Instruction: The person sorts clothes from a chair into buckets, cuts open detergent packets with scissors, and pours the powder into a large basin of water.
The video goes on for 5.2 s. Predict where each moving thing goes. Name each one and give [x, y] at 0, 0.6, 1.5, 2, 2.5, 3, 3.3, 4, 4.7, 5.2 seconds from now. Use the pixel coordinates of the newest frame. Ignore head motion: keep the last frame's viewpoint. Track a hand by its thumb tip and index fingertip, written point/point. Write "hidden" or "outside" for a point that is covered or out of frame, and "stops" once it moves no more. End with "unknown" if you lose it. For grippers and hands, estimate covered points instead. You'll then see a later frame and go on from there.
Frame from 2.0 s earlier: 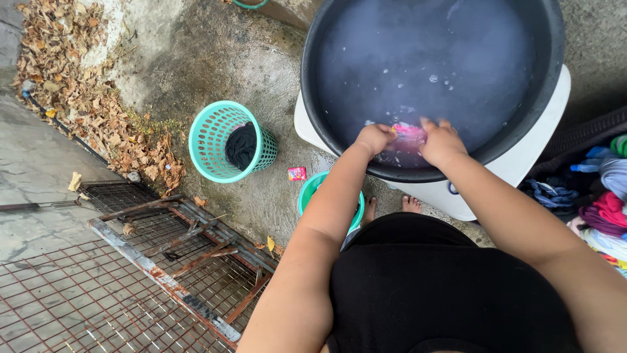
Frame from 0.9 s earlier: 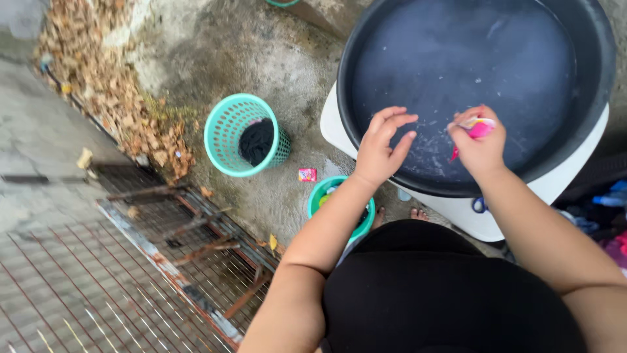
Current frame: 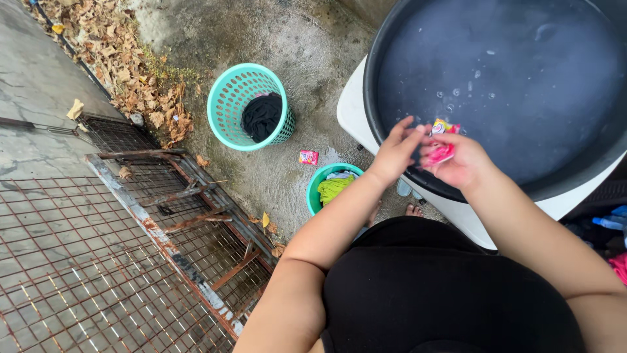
pink detergent packet: [441, 143] [415, 135] [349, 145] stops
light grey garment: hidden hidden hidden outside outside outside [583, 261] [367, 193] [347, 191] [347, 191]
left hand: [420, 131]/[412, 120] [396, 160]/[392, 140] [387, 150]/[382, 146] [563, 261]/[583, 254] outside outside [620, 284]/[613, 270] [344, 205]/[362, 207] [594, 272]/[580, 276] outside
right hand: [439, 134]/[430, 133] [404, 124]/[392, 115] [432, 173]/[441, 167] [545, 246]/[558, 234] outside outside outside [406, 240]/[409, 210] outside outside

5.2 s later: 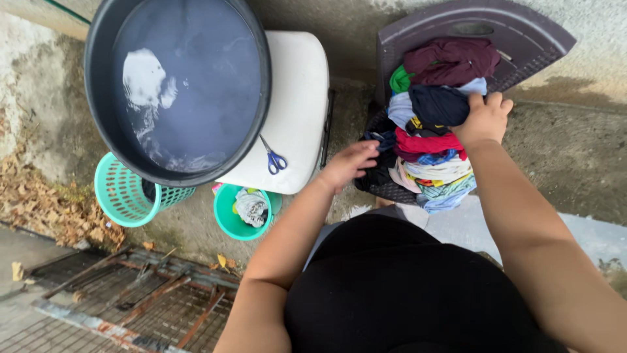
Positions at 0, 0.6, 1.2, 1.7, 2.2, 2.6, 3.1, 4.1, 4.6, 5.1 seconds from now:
navy garment: [440, 104] [412, 142] [352, 156] [210, 240] [104, 281] [173, 255] [250, 221] stops
maroon garment: [451, 60] [451, 60] [451, 60] [451, 60] [451, 60] [451, 60] [451, 60] [450, 71] [454, 85] [361, 172]
left hand: [371, 146]/[376, 144] [395, 134]/[410, 133] [311, 220]/[312, 178] [180, 312]/[171, 317] [118, 337]/[94, 327] [199, 265]/[180, 253] [239, 243]/[243, 227] [377, 157]/[378, 140] [390, 148]/[387, 144] [363, 166]/[361, 156]
right hand: [449, 128]/[470, 99] [443, 143]/[417, 139] [395, 155]/[374, 138] [237, 194]/[212, 193] [133, 266]/[116, 256] [193, 252]/[188, 240] [289, 203]/[287, 192] [465, 90]/[495, 54] [464, 102]/[485, 95] [444, 138]/[442, 92]

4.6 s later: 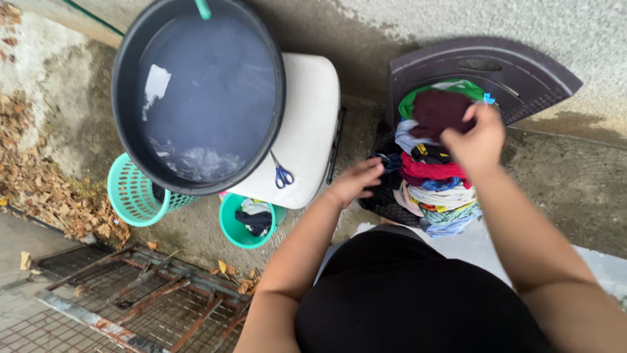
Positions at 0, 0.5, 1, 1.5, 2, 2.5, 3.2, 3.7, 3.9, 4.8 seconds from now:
maroon garment: [441, 113] [351, 188] [349, 188] [331, 188] [298, 219] [221, 274] [191, 274] [155, 221] [147, 188] [147, 188]
bundle of green, pale blue and black clothes: [416, 132] [416, 132] [430, 123] [433, 117] [366, 182] [256, 210] [240, 209] stops
left hand: [378, 167]/[378, 162] [352, 182]/[353, 172] [352, 189]/[349, 177] [331, 195]/[331, 178] [259, 256]/[275, 223] [175, 308]/[176, 287] [134, 298]/[140, 286] [89, 259]/[95, 244] [94, 228]/[96, 229] [233, 239]/[242, 231]
right hand: [450, 130]/[469, 125] [433, 160]/[432, 118] [435, 148]/[420, 94] [440, 132]/[452, 113] [286, 204]/[280, 186] [196, 241]/[195, 228] [192, 248]/[194, 237] [82, 245]/[85, 235] [87, 217]/[90, 203] [239, 250]/[243, 238]

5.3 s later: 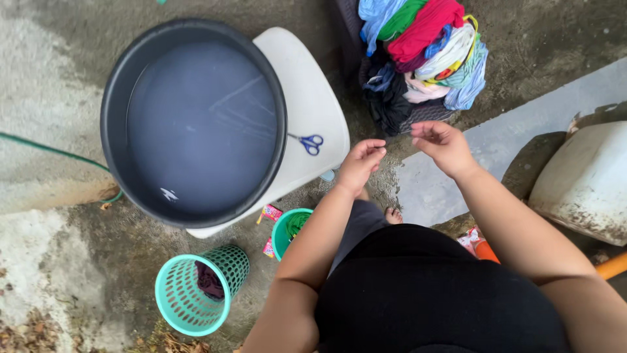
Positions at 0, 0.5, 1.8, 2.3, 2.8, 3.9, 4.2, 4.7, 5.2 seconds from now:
light blue garment with black and turquoise trim: [377, 15] [377, 15] [383, 104] [371, 143] [353, 204] [303, 254] stops
red garment: [425, 30] [425, 30] [413, 52] outside [340, 177] [292, 231] stops
left hand: [383, 152]/[384, 146] [381, 79]/[380, 76] [383, 66]/[392, 64] [363, 121]/[374, 110] [333, 228]/[339, 208] [344, 180]/[345, 173] [385, 124]/[381, 121] [409, 76]/[401, 73] [411, 68]/[400, 71]
right hand: [416, 143]/[414, 129] [427, 66]/[433, 51] [436, 37]/[404, 18] outside [343, 193]/[319, 186] [382, 149]/[370, 139] [430, 83]/[422, 69] [439, 57]/[415, 45] [412, 29]/[411, 14]

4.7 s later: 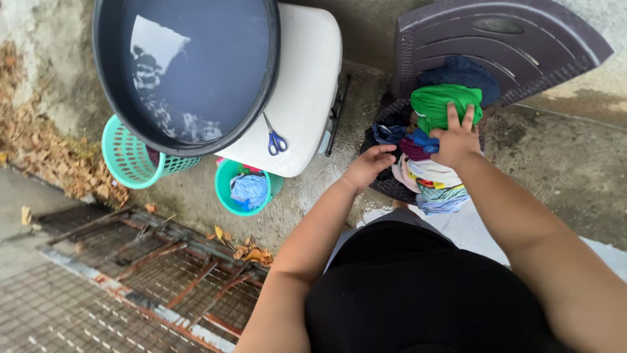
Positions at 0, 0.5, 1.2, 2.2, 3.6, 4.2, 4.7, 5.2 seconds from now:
green and white garment: [445, 107] [431, 109] [369, 164] [330, 176] [235, 185] stops
navy garment with white label: [460, 76] [460, 76] [460, 76] [426, 98] [240, 190] [209, 205] [136, 159] [136, 159]
left hand: [393, 160]/[396, 149] [397, 158]/[395, 148] [365, 159]/[384, 159] [306, 183]/[328, 184] [183, 218]/[215, 205] [146, 240]/[148, 231] [85, 215]/[95, 208] [150, 174]/[168, 173]
right hand: [436, 164]/[431, 135] [442, 119]/[454, 105] [450, 109]/[497, 60] [451, 110]/[423, 80] [182, 209]/[185, 210] [171, 215]/[176, 206] [100, 175]/[112, 166] [171, 180]/[176, 169]

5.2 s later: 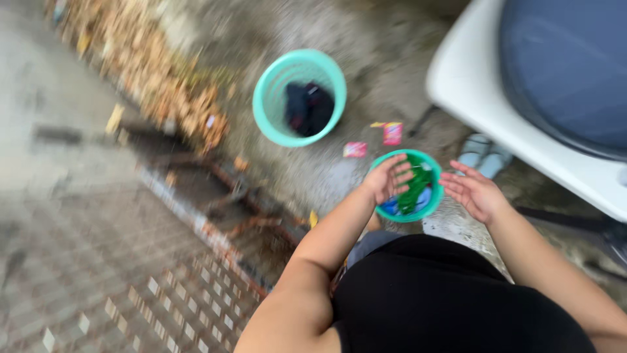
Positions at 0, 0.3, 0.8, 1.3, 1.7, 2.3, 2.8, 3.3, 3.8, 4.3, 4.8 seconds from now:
left hand: [398, 150]/[409, 157] [545, 210]/[552, 210] outside outside outside outside outside outside outside outside outside
right hand: [457, 175]/[451, 162] [605, 247]/[597, 227] outside outside outside outside outside outside outside outside outside

